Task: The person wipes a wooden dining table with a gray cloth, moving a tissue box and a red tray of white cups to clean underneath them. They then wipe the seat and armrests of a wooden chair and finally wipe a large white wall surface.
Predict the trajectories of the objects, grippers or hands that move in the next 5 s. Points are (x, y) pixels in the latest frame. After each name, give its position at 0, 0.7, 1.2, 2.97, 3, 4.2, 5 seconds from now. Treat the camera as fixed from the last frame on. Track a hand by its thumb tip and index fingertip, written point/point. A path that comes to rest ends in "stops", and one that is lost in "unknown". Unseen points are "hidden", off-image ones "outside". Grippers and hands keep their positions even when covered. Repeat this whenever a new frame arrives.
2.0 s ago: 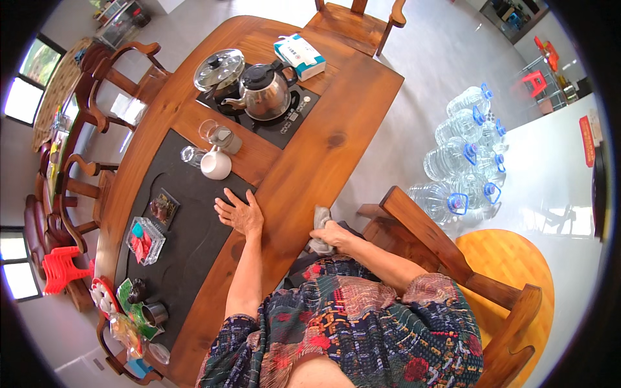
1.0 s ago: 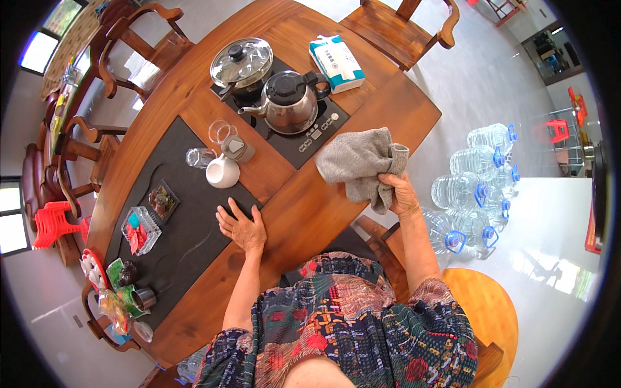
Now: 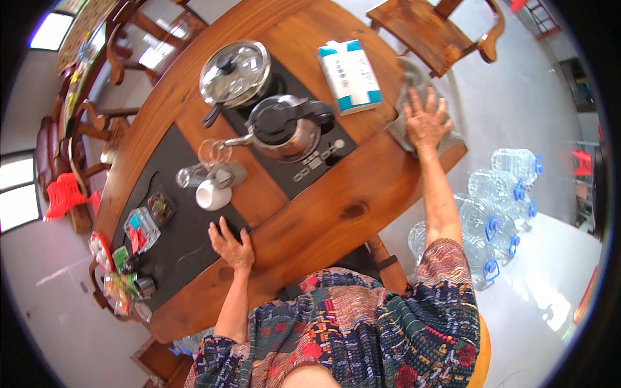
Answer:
gray cloth: (421, 109) (307, 209) (225, 255) (385, 167) (389, 166) (393, 95) (345, 41)
left hand: (243, 230)/(222, 218) (249, 223)/(224, 211) (200, 239)/(186, 232) (361, 207)/(364, 175) (365, 206)/(365, 172) (409, 160)/(407, 126) (408, 148)/(398, 124)
right hand: (406, 108)/(413, 91) (291, 218)/(291, 197) (219, 273)/(206, 265) (392, 188)/(385, 170) (391, 187)/(387, 165) (389, 112)/(393, 92) (351, 52)/(344, 37)

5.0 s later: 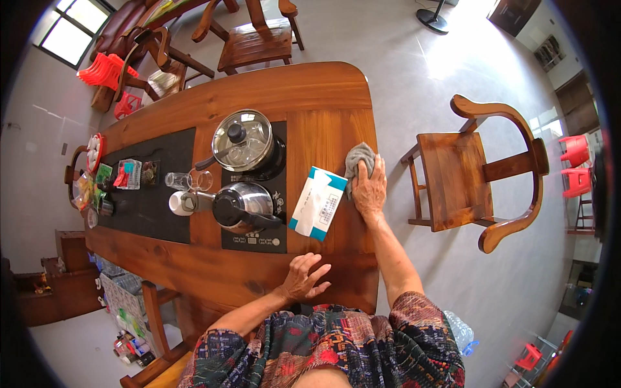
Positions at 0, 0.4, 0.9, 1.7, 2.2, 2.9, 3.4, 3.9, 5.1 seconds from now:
gray cloth: (360, 165) (330, 116) (344, 145) (331, 206) (303, 141) (352, 159) (376, 180) (372, 259) (352, 147)
white and teal tissue box: (318, 204) (318, 204) (315, 196) (312, 252) (309, 253) (308, 170) (310, 159) stops
left hand: (329, 282)/(329, 264) (335, 234)/(308, 193) (315, 224)/(303, 187) (312, 284)/(286, 246) (314, 285)/(281, 247) (322, 196)/(281, 161) (317, 178)/(291, 143) (348, 196)/(338, 165) (368, 235)/(349, 209)
right hand: (357, 176)/(362, 161) (322, 130)/(319, 116) (341, 158)/(335, 146) (330, 229)/(326, 214) (291, 163)/(287, 145) (354, 175)/(347, 167) (369, 190)/(383, 177) (363, 278)/(371, 266) (357, 165)/(353, 149)

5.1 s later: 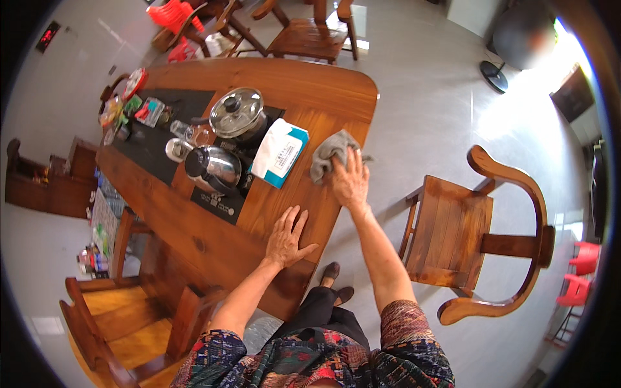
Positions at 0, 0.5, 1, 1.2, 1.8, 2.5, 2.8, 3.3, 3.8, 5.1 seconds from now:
gray cloth: (335, 155) (349, 101) (326, 100) (341, 118) (344, 101) (288, 79) (261, 82) (320, 119) (309, 106) (334, 82)
left hand: (315, 245)/(305, 212) (319, 249)/(308, 216) (316, 257)/(307, 224) (314, 258)/(302, 226) (356, 192)/(338, 169) (346, 132)/(322, 126) (348, 129)/(323, 122) (349, 124)/(312, 120) (344, 126)/(313, 124) (338, 129)/(311, 124)
right hand: (334, 174)/(336, 158) (334, 102)/(356, 91) (319, 118)/(322, 107) (337, 135)/(340, 128) (344, 113)/(346, 107) (292, 89)/(283, 83) (263, 93)/(254, 88) (334, 125)/(322, 125) (324, 115)/(312, 114) (345, 94)/(331, 84)

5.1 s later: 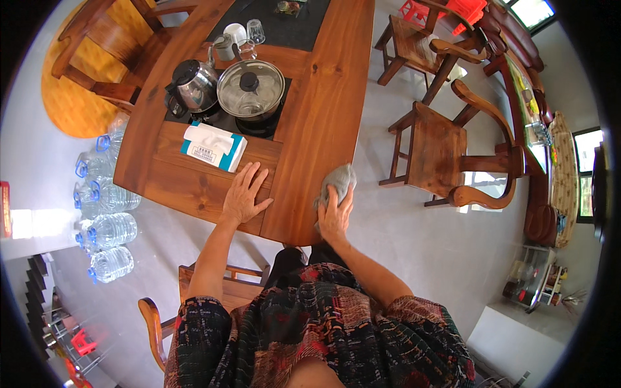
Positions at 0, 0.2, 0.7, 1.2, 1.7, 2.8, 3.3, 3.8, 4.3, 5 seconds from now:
gray cloth: (337, 190) (337, 200) (352, 130) (359, 66) (304, 82) (288, 60) (302, 79) (302, 126) (297, 182) (220, 194)
left hand: (270, 199)/(267, 170) (271, 195)/(262, 168) (272, 204)/(253, 189) (273, 213)/(253, 197) (277, 208)/(256, 193) (281, 213)/(260, 196) (280, 209)/(258, 192) (282, 201)/(261, 188) (262, 205)/(238, 199) (257, 213)/(253, 213)
right hand: (323, 204)/(331, 187) (323, 211)/(334, 194) (338, 133)/(353, 119) (347, 72)/(350, 58) (303, 101)/(294, 88) (280, 78)/(272, 64) (295, 100)/(288, 89) (294, 143)/(283, 127) (309, 207)/(291, 200) (233, 220)/(212, 208)

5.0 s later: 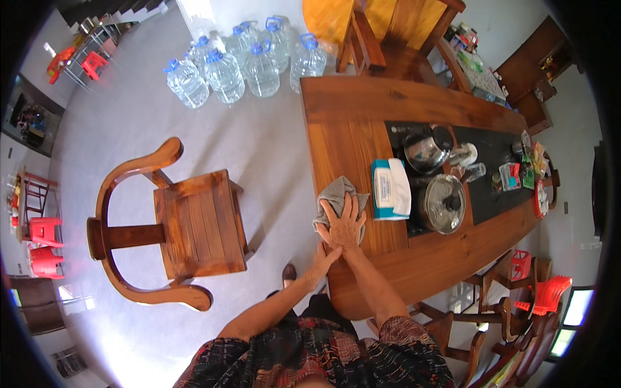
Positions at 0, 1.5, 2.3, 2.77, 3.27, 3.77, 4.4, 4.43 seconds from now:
gray cloth: (340, 205) (399, 276) (383, 240) (340, 218) (345, 275) (415, 247) (445, 199) (445, 198)
left hand: (339, 247)/(327, 237) (326, 262)/(313, 259) (329, 265)/(318, 264) (337, 271)/(325, 267) (324, 247)/(308, 240) (389, 258)/(379, 243) (409, 250)/(402, 233) (408, 250)/(401, 233)
right hand: (319, 225)/(323, 201) (384, 292)/(390, 283) (367, 257)/(372, 245) (329, 240)/(324, 223) (339, 296)/(337, 287) (401, 263)/(406, 249) (432, 215)/(434, 200) (433, 215)/(435, 200)

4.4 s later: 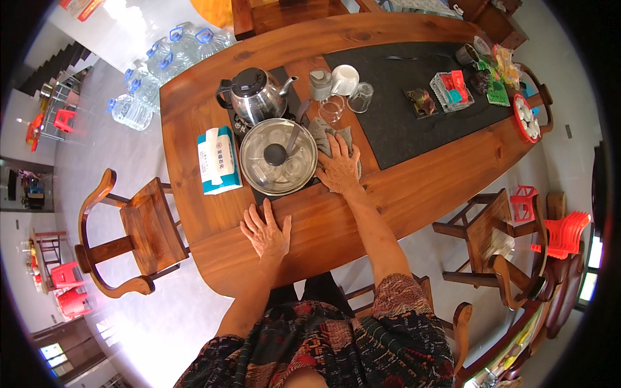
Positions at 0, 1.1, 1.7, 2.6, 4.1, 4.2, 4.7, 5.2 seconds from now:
gray cloth: (333, 144) (353, 166) (437, 135) (335, 191) (477, 127) (472, 130) (406, 163) (429, 178)
left hand: (288, 217)/(265, 200) (284, 219)/(262, 202) (283, 221)/(261, 204) (288, 214)/(266, 198) (370, 177)/(357, 152) (371, 177)/(357, 152) (374, 168)/(359, 147) (375, 169)/(360, 147)
right hand: (320, 168)/(317, 150) (336, 185)/(337, 162) (421, 133)/(430, 125) (311, 211)/(314, 189) (463, 124)/(470, 117) (458, 128)/(466, 120) (388, 179)/(393, 159) (413, 195)/(414, 176)

